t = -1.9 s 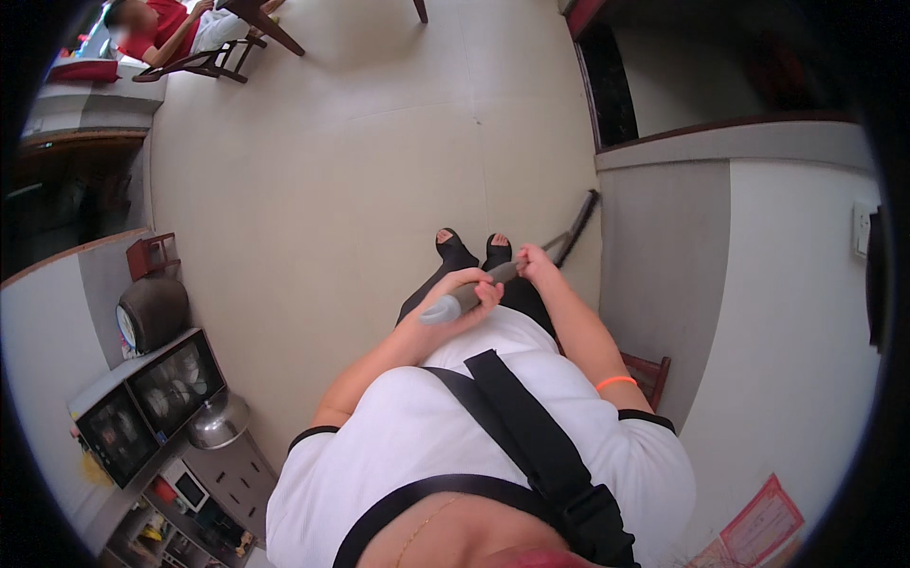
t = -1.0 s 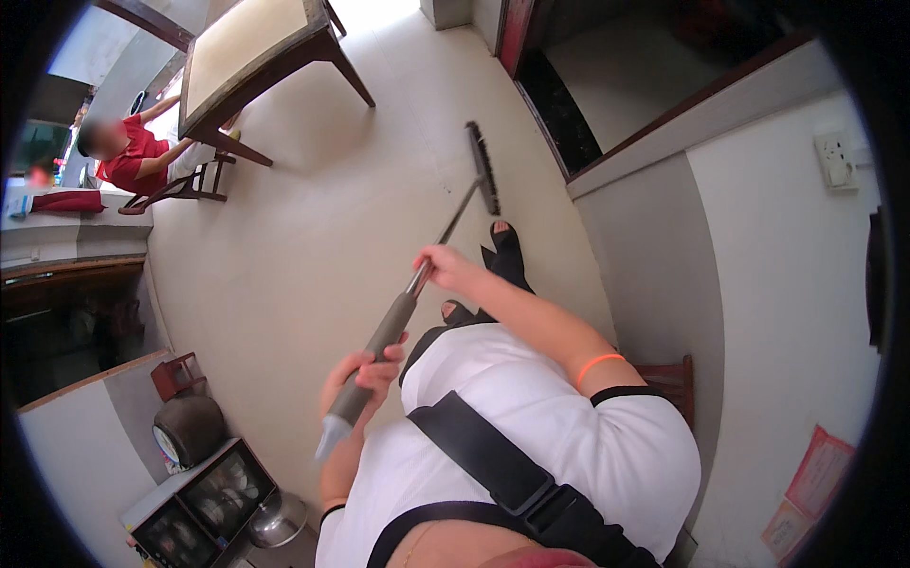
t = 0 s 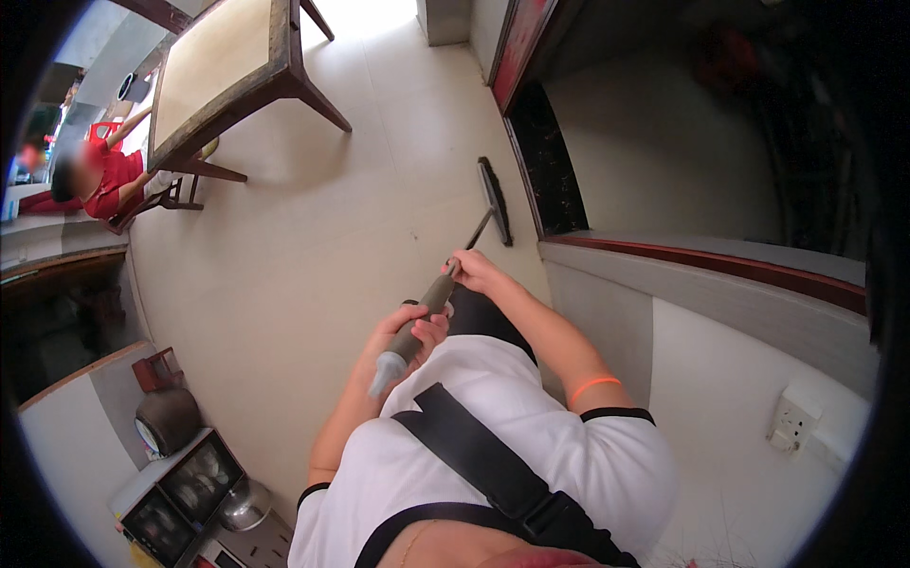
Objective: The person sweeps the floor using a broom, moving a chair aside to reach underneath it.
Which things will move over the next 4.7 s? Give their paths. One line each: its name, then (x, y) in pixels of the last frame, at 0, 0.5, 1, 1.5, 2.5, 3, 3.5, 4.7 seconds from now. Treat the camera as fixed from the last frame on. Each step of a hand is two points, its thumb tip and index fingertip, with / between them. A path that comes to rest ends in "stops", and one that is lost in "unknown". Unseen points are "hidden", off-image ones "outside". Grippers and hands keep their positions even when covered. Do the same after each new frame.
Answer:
gray broom with black bristles: (468, 247) (467, 219) (420, 256) (447, 251) (391, 287) (457, 259) (369, 252) (322, 138)
left hand: (420, 307)/(450, 309) (408, 283)/(435, 279) (378, 369)/(412, 348) (388, 314)/(398, 296) (342, 404)/(350, 376) (387, 335)/(395, 323) (330, 358)/(335, 347) (230, 183)/(245, 179)
right hand: (456, 257)/(453, 258) (444, 238)/(441, 240) (407, 266)/(404, 274) (434, 244)/(431, 248) (382, 300)/(379, 297) (426, 279)/(419, 278) (352, 270)/(351, 274) (334, 172)/(331, 176)

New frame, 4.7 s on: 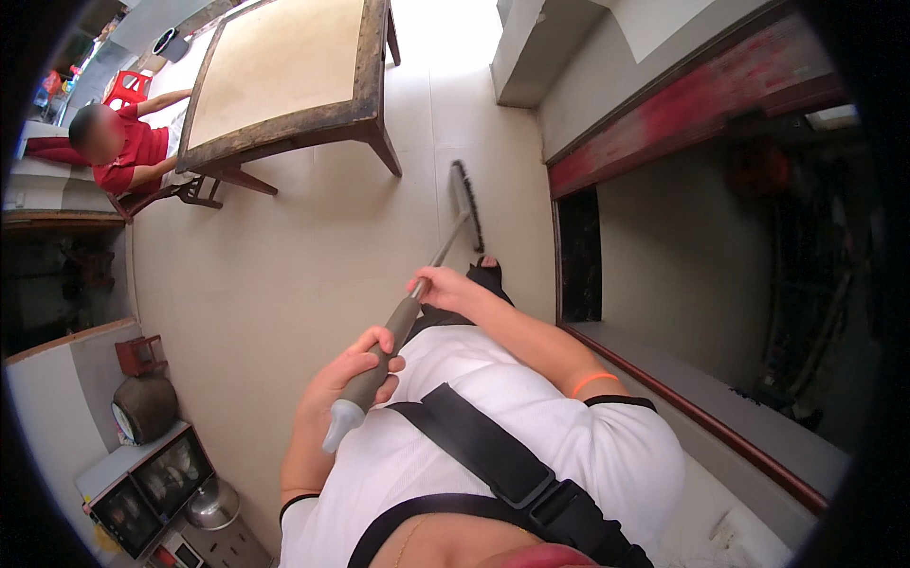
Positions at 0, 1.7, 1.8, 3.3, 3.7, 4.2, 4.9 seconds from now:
gray broom with black bristles: (437, 266) (467, 37) (464, 35) (532, 53) (510, 80) (485, 145) (479, 219)
left hand: (375, 357)/(387, 348) (492, 59)/(495, 47) (489, 61)/(491, 48) (565, 78)/(566, 72) (542, 98)/(528, 101) (525, 151)/(518, 151) (518, 211)/(515, 204)
right hand: (417, 273)/(414, 276) (466, 60)/(464, 67) (466, 56)/(463, 65) (642, 0)/(642, 13) (554, 61)/(559, 64) (574, 86)/(580, 90) (521, 206)/(526, 207)

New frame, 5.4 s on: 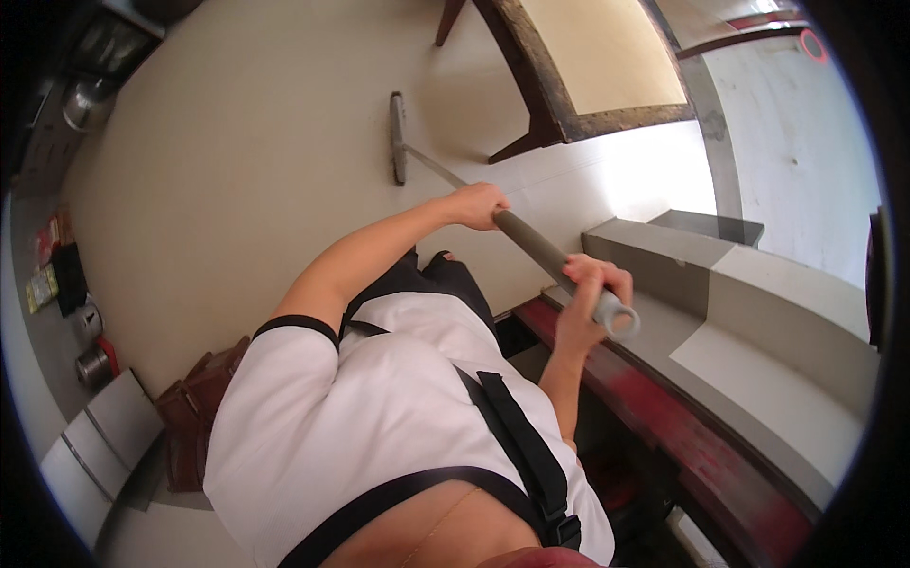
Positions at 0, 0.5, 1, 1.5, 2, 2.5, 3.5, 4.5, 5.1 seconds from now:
gray broom with black bristles: (473, 196) (510, 163) (483, 87) (501, 45) (376, 13) (424, 33) (251, 180) outside (219, 144)
left hand: (500, 222)/(490, 213) (527, 190)/(523, 185) (506, 122)/(501, 118) (521, 83)/(522, 79) (416, 43)/(417, 40) (475, 67)/(467, 63) (302, 172)/(300, 180) outside (254, 153)/(253, 155)
right hand: (595, 265)/(593, 275) (577, 174)/(583, 182) (611, 90)/(613, 96) (517, 15)/(525, 19) outside outside (247, 85)/(253, 77) outside (198, 76)/(205, 69)

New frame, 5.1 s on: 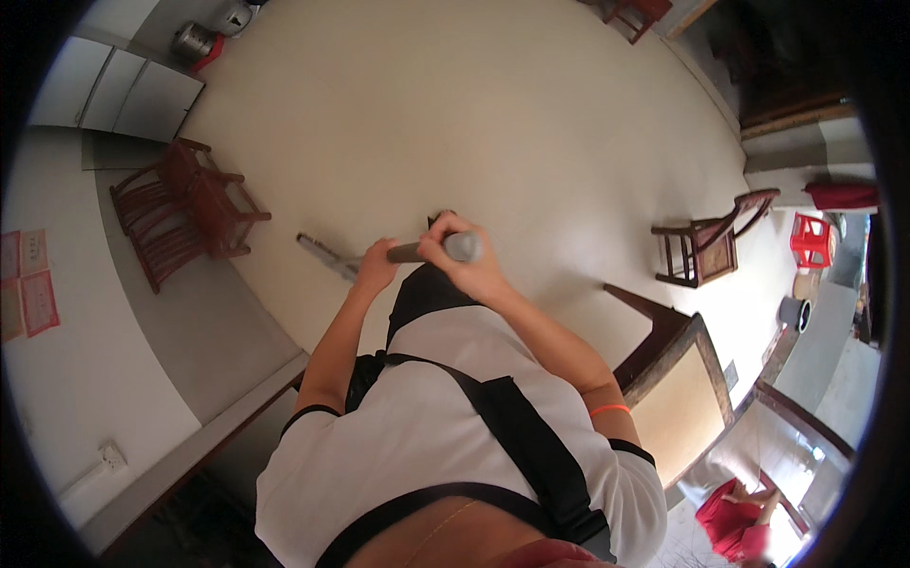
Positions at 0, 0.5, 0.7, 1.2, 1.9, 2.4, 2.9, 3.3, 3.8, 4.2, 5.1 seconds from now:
gray broom with black bristles: (381, 257) (435, 164) (505, 123) (449, 50) (332, 67) (479, 6) outside outside outside outside outside
left hand: (401, 254)/(399, 252) (484, 184)/(481, 186) (548, 154)/(545, 155) (486, 100)/(478, 99) (377, 91)/(375, 94) (523, 43)/(518, 41) (460, 3)/(447, 1) (382, 18)/(379, 20) outside outside (645, 18)/(645, 17)
right hand: (425, 246)/(437, 248) (533, 133)/(540, 141) (601, 100)/(607, 106) (523, 24)/(543, 25) (380, 12)/(387, 14) outside outside outside outside outside outside

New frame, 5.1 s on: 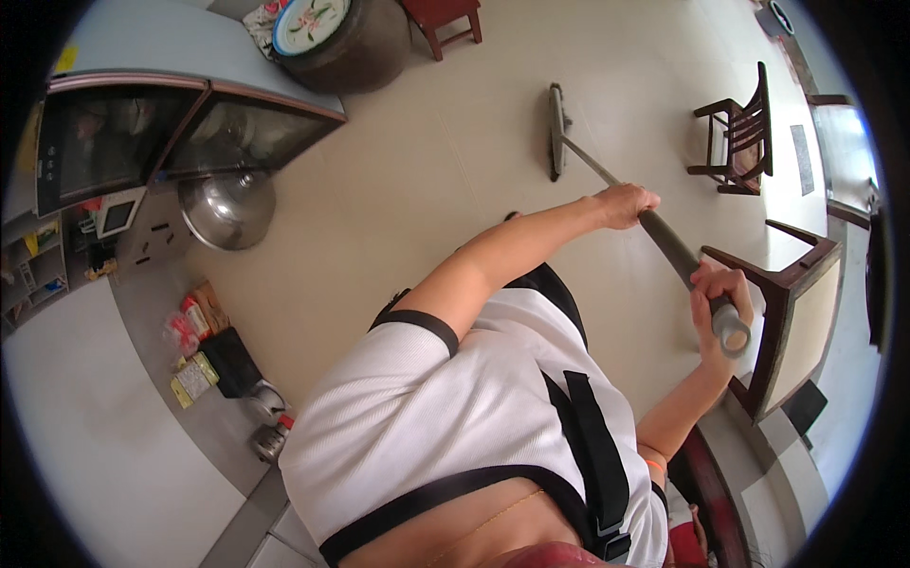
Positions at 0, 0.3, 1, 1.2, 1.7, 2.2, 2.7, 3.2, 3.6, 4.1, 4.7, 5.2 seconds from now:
gray broom with black bristles: (623, 193) (554, 160) (552, 66) (611, 45) (651, 20) outside outside hidden outside outside (729, 5) (735, 26)
wooden chair with slatted back: (739, 141) (739, 141) (739, 141) (739, 141) (739, 141) (739, 141) (739, 141) (739, 141) (739, 141) (741, 151) (746, 175) (637, 158)
left hand: (645, 216)/(641, 211) (583, 198)/(582, 186) (566, 115)/(570, 109) (617, 100)/(619, 95) (656, 67)/(653, 61) outside (691, 2)/(691, 1) (754, 16)/(747, 9) (687, 7)/(691, 11) (724, 10)/(721, 2) (733, 17)/(731, 11) (740, 39)/(735, 32)
right hand: (702, 290)/(714, 301) (698, 272)/(719, 271) (652, 83)/(665, 93) (703, 87)/(718, 98) (747, 47)/(758, 52) outside outside unknown

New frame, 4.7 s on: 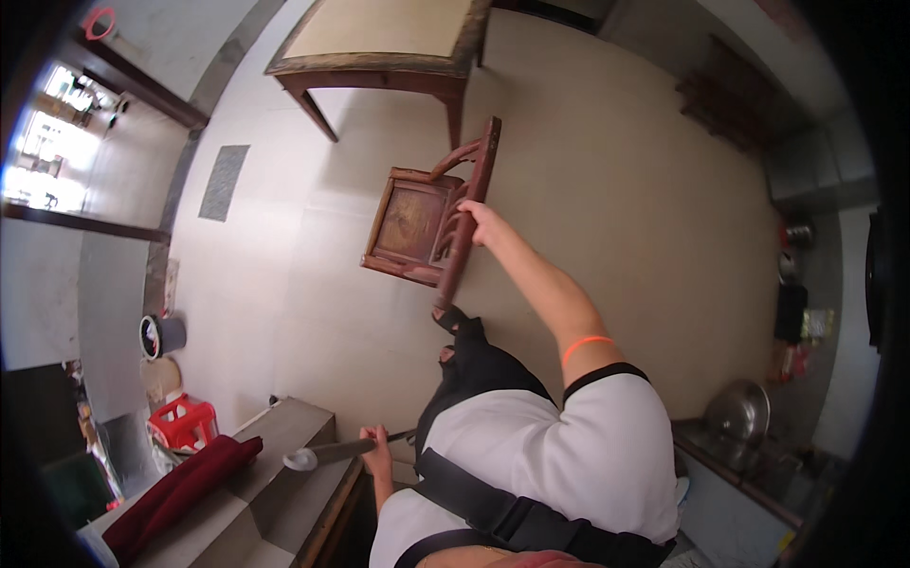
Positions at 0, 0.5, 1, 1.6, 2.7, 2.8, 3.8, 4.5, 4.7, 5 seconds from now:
gray broom with black bristles: (378, 442) (392, 415) (488, 383) (533, 331) (613, 353) (612, 348) (678, 290) (783, 260) (790, 245) (763, 247)
wooden chair with slatted back: (429, 224) (611, 317) (643, 385) (685, 353) (636, 99) (635, 99) (619, 115) stops
left hand: (379, 426)/(379, 433) (396, 398)/(397, 408) (501, 372)/(493, 382) (549, 326)/(533, 329) (612, 339)/(608, 344) (615, 338)/(611, 343) (680, 277)/(677, 277) (770, 251)/(766, 252) (783, 243)/(780, 242) (749, 250)/(746, 246)
right hand: (459, 209)/(457, 208) (629, 336)/(628, 323) (647, 420)/(652, 407) (709, 371)/(709, 368) (670, 92)/(669, 93) (669, 95)/(668, 95) (738, 236)/(722, 229) (860, 243)/(856, 231) (860, 246)/(858, 242) (808, 252)/(811, 250)

